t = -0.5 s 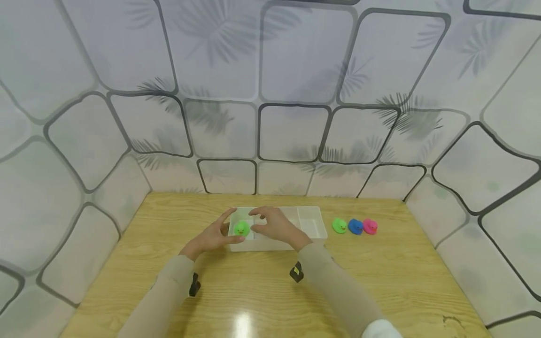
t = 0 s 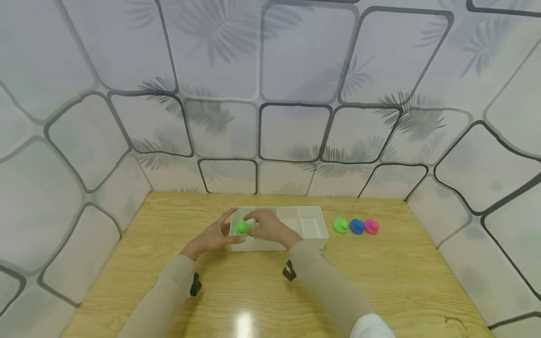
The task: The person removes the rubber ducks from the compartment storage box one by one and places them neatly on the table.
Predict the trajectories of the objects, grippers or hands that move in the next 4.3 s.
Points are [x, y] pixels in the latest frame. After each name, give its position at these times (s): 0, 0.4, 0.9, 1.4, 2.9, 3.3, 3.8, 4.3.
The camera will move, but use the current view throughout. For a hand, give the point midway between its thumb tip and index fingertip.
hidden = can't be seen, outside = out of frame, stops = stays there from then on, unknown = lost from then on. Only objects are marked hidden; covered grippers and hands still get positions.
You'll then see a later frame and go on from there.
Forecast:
green rubber duck: [242, 228] [242, 228] [242, 228] [242, 227] [258, 216] [266, 215] [283, 212] [301, 210]
right hand: [245, 226] [242, 227] [240, 228] [241, 227] [255, 218] [263, 216] [280, 212] [299, 210]

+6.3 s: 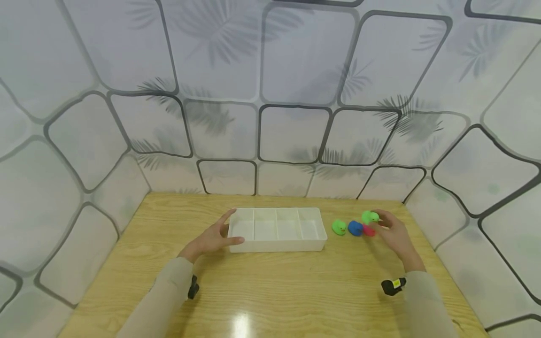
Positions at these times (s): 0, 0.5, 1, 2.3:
green rubber duck: [369, 217] [380, 221] [385, 224] [383, 228]
right hand: [369, 216] [379, 218] [386, 222] [385, 227]

